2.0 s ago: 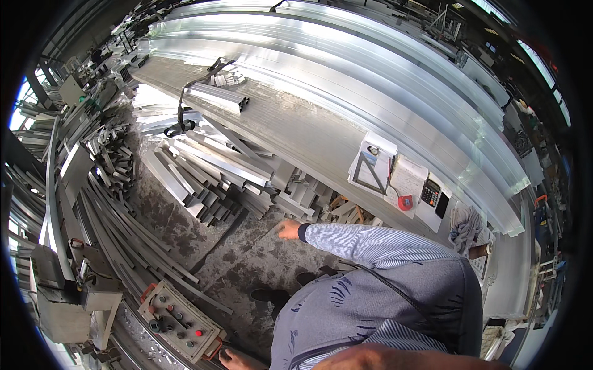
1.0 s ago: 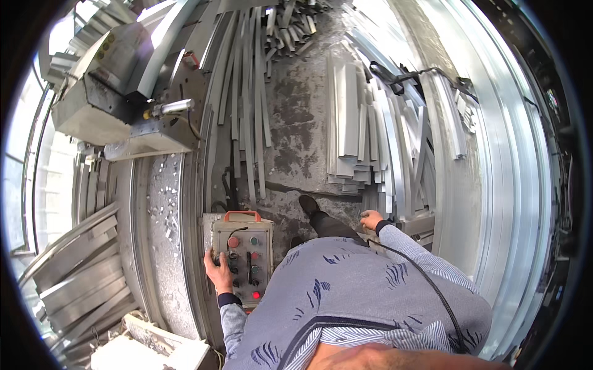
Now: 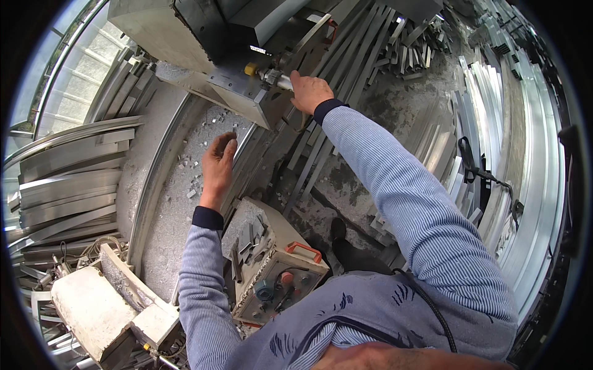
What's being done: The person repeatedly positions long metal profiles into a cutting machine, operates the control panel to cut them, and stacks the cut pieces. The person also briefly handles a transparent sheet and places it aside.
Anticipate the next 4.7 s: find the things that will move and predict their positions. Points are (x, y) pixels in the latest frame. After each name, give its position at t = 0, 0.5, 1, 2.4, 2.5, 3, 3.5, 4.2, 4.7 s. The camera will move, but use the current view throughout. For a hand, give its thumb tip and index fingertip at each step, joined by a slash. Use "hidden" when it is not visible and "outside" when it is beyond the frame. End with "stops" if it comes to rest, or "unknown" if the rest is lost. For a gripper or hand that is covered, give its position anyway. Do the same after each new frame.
long rectangular aluminium profile: (275, 13) outside outside (209, 100) (205, 102) (192, 119) (181, 138) (159, 176) (159, 175)
left hand: (235, 141)/(234, 135) (257, 19)/(258, 31) (264, 20)/(259, 26) (119, 282)/(112, 283) (121, 272)/(114, 270) (127, 277)/(122, 275) (148, 280)/(124, 271) (162, 296)/(146, 293) (240, 349)/(235, 348)
right hand: (296, 97)/(301, 82) (296, 100)/(306, 85) (297, 99)/(307, 87) (298, 94)/(307, 79) (299, 94)/(308, 79) (299, 94)/(308, 77) (298, 93)/(308, 76) (301, 83)/(309, 64) (314, 84)/(316, 58)

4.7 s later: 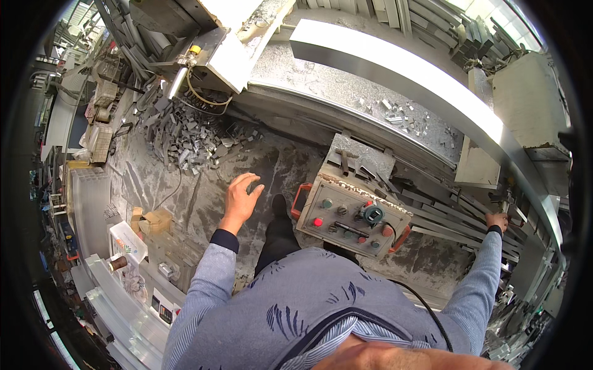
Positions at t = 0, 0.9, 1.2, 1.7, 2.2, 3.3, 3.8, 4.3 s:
long rectangular aluminium profile: (445, 97) (445, 97) (436, 95) (407, 83) (337, 50) (315, 36) (311, 36) (307, 30)
left hand: (261, 187)/(258, 179) (187, 155)/(187, 146) (184, 110)/(179, 96) (196, 76)/(186, 80) (197, 74)/(188, 79) (197, 73)/(188, 79) (197, 73)/(189, 78) (198, 72)/(189, 74)
right hand: (491, 217)/(505, 217) (428, 111)/(432, 122) (447, 98)/(440, 101) (417, 81)/(410, 84) (323, 41)/(314, 47) (290, 31)/(286, 38) (285, 28)/(276, 39) (287, 28)/(278, 40)

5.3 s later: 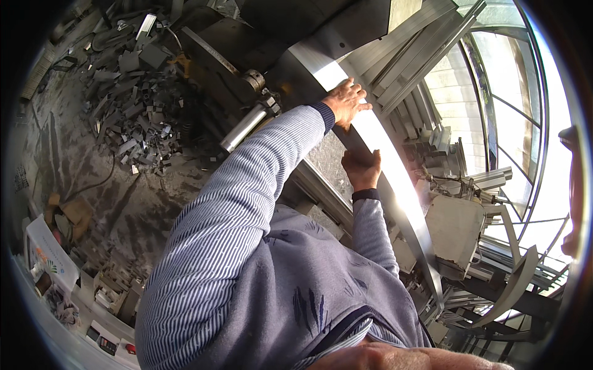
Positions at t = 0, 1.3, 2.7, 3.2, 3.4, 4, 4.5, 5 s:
long rectangular aluminium profile: (380, 153) (378, 151) (397, 195) (397, 194) (399, 192) (402, 191) (407, 203) (409, 213)
left hand: (346, 128)/(368, 105) (349, 132)/(368, 108) (365, 157)/(397, 155) (371, 160)/(398, 158) (371, 161)/(397, 157) (376, 156)/(400, 145) (384, 173)/(407, 163) (382, 173)/(406, 165)
right hand: (376, 151)/(358, 146) (371, 170)/(357, 167) (309, 295)/(316, 296) (311, 294)/(316, 298) (311, 294)/(316, 298) (319, 302)/(327, 303) (318, 302)/(333, 299) (318, 300)/(331, 298)

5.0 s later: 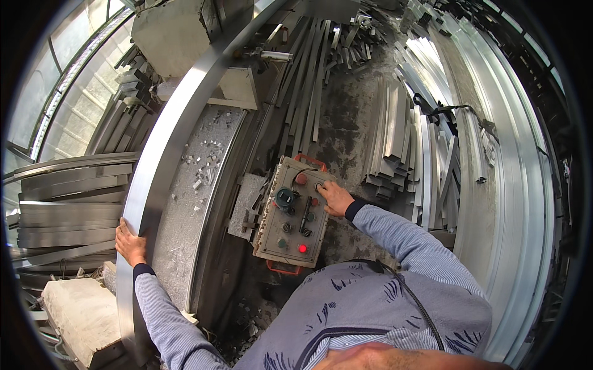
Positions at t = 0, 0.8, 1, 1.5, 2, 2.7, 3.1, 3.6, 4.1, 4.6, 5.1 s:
long rectangular aluminium profile: (165, 148) (161, 146) (158, 155) (158, 157) (155, 164) stops

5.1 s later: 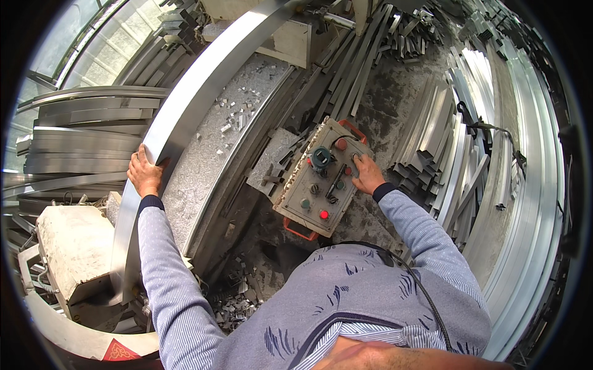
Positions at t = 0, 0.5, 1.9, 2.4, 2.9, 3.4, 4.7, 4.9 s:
long rectangular aluminium profile: (187, 100) (186, 103) (177, 117) (162, 149) (160, 149) (160, 148) (159, 149) (170, 132)
right hand: (355, 179)/(357, 157) (355, 180)/(357, 157) (357, 179)/(358, 156) (364, 173)/(361, 151) (362, 172)/(363, 153) (343, 194)/(351, 198) (340, 193)/(345, 199) (337, 197)/(343, 204)

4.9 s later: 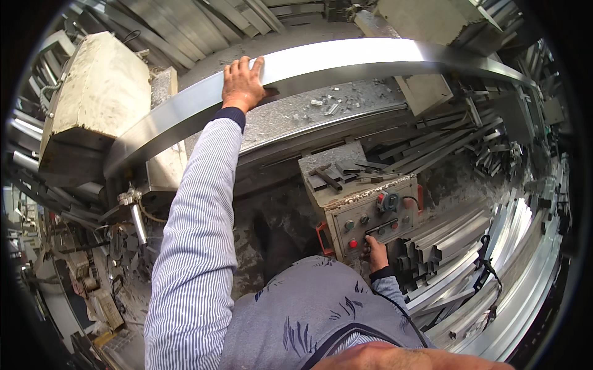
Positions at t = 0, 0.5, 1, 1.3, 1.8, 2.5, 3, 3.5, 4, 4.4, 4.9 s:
long rectangular aluminium profile: (292, 69) (308, 64) (293, 69) (282, 69) (241, 88) (239, 94) (152, 168) (56, 199) (76, 295) (79, 309) (118, 350)
left hand: (273, 87)/(261, 58) (267, 89)/(256, 57) (273, 89)/(261, 59) (271, 88)/(262, 64) (199, 120)/(202, 86) (182, 121)/(186, 96) (117, 232)/(97, 244) (181, 331)/(160, 337) (198, 352)/(192, 356) (164, 352)/(161, 352) (122, 350)/(126, 352)
right hand: (368, 236)/(367, 244) (364, 237)/(363, 245) (355, 243)/(352, 251) (326, 232)/(325, 242) (344, 141)/(347, 140) (314, 81)/(297, 75) (255, 99)/(244, 79) (76, 207)/(69, 187) (98, 302)/(87, 292) (103, 320)/(89, 308) (126, 346)/(109, 335)

